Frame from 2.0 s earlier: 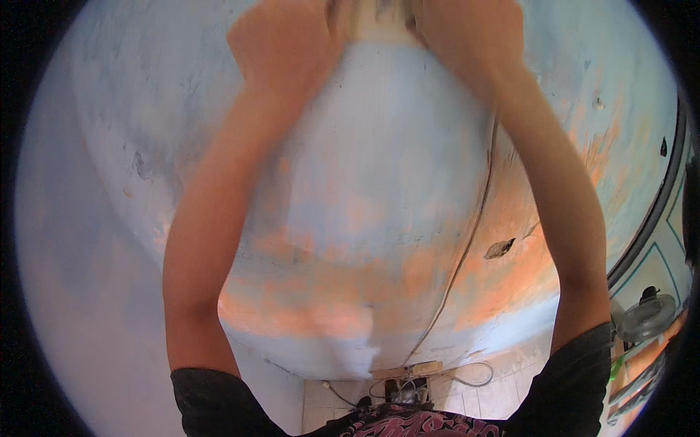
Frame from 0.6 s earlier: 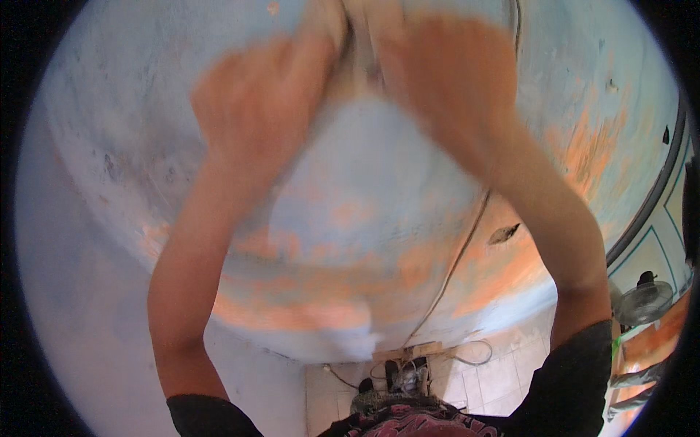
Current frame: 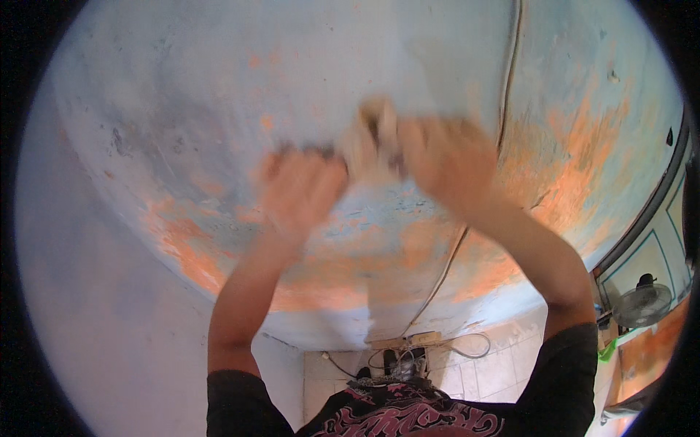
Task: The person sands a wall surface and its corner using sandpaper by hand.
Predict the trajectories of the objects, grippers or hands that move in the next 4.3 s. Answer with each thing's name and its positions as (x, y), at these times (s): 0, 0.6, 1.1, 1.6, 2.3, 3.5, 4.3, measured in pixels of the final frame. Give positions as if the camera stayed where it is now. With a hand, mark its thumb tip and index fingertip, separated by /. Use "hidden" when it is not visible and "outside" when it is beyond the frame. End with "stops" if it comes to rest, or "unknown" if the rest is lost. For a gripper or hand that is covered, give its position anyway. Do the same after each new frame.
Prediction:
tan sandpaper sheet: (374, 147) (341, 54) (347, 107) (360, 217) (380, 245) (382, 274) (377, 317)
left hand: (334, 155)/(327, 166) (300, 73)/(287, 76) (324, 141)/(312, 156) (334, 236)/(323, 246) (355, 260)/(351, 258) (361, 281)/(357, 280) (364, 323)/(359, 325)
right hand: (412, 120)/(423, 118) (394, 67)/(408, 55) (387, 127)/(401, 124) (393, 204)/(403, 227) (405, 240)/(412, 247) (408, 263)/(413, 270) (390, 319)/(394, 323)

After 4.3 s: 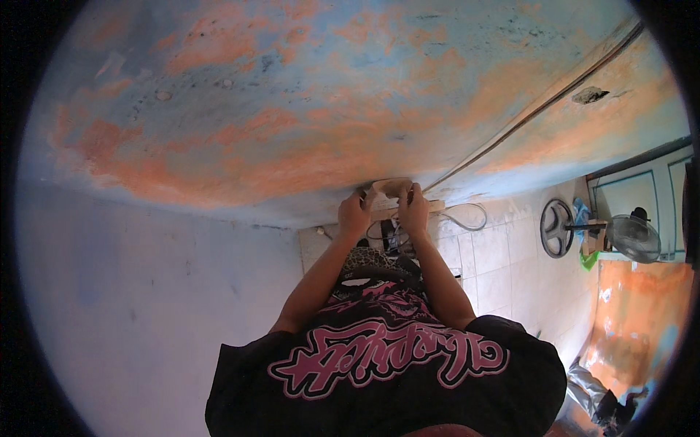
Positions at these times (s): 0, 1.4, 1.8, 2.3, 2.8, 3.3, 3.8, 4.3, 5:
left hand: (372, 195)/(364, 198) (376, 186)/(382, 192) (379, 184)/(384, 190) (381, 182)/(387, 188) (382, 185)/(388, 190) (376, 187)/(382, 191) stops
right hand: (403, 189)/(407, 193) (406, 180)/(404, 183) (410, 181)/(408, 181) (411, 177)/(408, 179) (413, 179)/(411, 179) (404, 181)/(401, 182) stops

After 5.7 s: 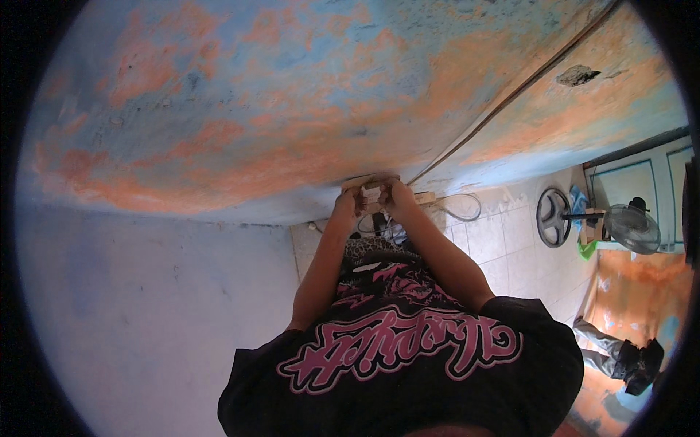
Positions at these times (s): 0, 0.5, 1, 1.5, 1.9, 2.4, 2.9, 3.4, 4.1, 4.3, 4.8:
tan sandpaper sheet: (370, 181) (379, 176) (369, 180) (361, 186) (354, 185) (354, 180) (359, 180) (365, 182) (369, 185) (372, 182) (379, 180)
left hand: (353, 187)/(361, 190) (364, 184)/(369, 189) (353, 182)/(362, 187) (346, 189)/(352, 199) (339, 187)/(345, 194) (338, 180)/(345, 191) (344, 183)/(349, 192) (347, 183)/(354, 190) (356, 184)/(358, 192) (359, 183)/(365, 190) (368, 181)/(375, 187)
right hand: (389, 181)/(386, 181) (396, 174)/(393, 176) (386, 179)/(384, 180) (376, 180)/(374, 182) (372, 183)/(371, 184) (372, 178)/(372, 178) (375, 177)/(372, 179) (382, 180)/(381, 181) (386, 183)/(385, 184) (389, 181)/(388, 182) (395, 177)/(394, 179)

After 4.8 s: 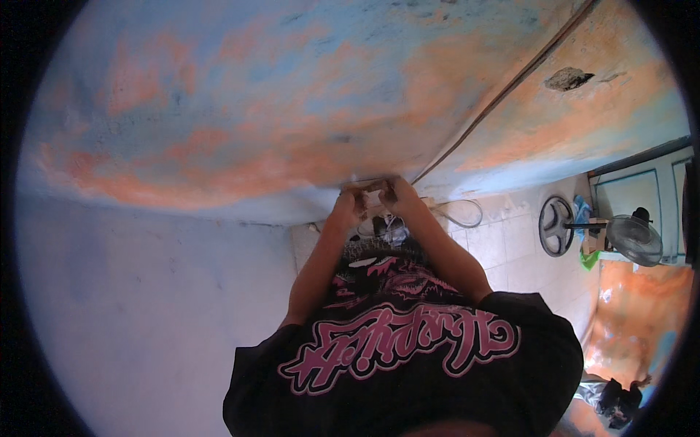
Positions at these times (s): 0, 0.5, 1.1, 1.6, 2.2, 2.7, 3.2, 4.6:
tan sandpaper sheet: (370, 184) (390, 175) (380, 178) (347, 192) (328, 199) (335, 193) (325, 193) (351, 186)
left hand: (358, 184)/(365, 190) (377, 178)/(380, 185) (362, 183)/(369, 187) (334, 190)/(339, 196) (313, 198)/(317, 205) (317, 197)/(323, 204) (311, 194)/(317, 200) (333, 188)/(338, 197)
right hand: (385, 181)/(384, 183) (412, 172)/(410, 173) (396, 177)/(395, 179) (365, 185)/(363, 185) (341, 197)/(335, 199) (350, 190)/(347, 199) (344, 190)/(341, 199) (373, 183)/(368, 191)

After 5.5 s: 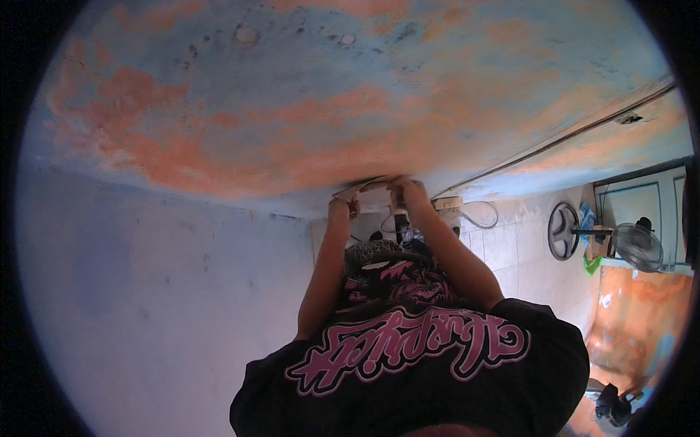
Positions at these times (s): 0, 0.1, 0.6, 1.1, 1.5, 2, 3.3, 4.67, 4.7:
tan sandpaper sheet: (370, 185) (369, 186) (357, 191) (355, 180) (363, 183) (361, 188) (350, 186) stops
left hand: (348, 190)/(352, 196) (347, 192)/(352, 197) (339, 194)/(346, 200) (334, 182)/(344, 191) (340, 186)/(349, 197) (343, 189)/(348, 196) (336, 183)/(341, 194) stops
right hand: (395, 181)/(391, 189) (391, 184)/(388, 192) (376, 190)/(377, 197) (380, 181)/(383, 188) (385, 189)/(384, 191) (382, 184)/(384, 189) (371, 182)/(374, 187) stops

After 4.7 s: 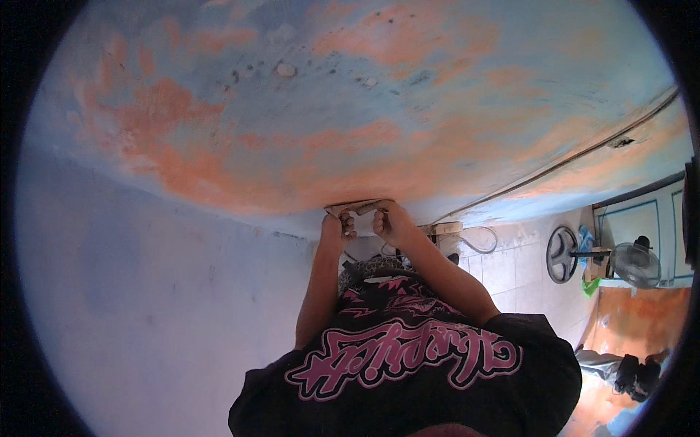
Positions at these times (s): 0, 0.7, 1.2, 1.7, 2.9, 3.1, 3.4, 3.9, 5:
tan sandpaper sheet: (359, 206) (356, 210) (355, 209) (347, 215) (362, 205) (355, 209) (359, 206) (350, 212) (348, 212)

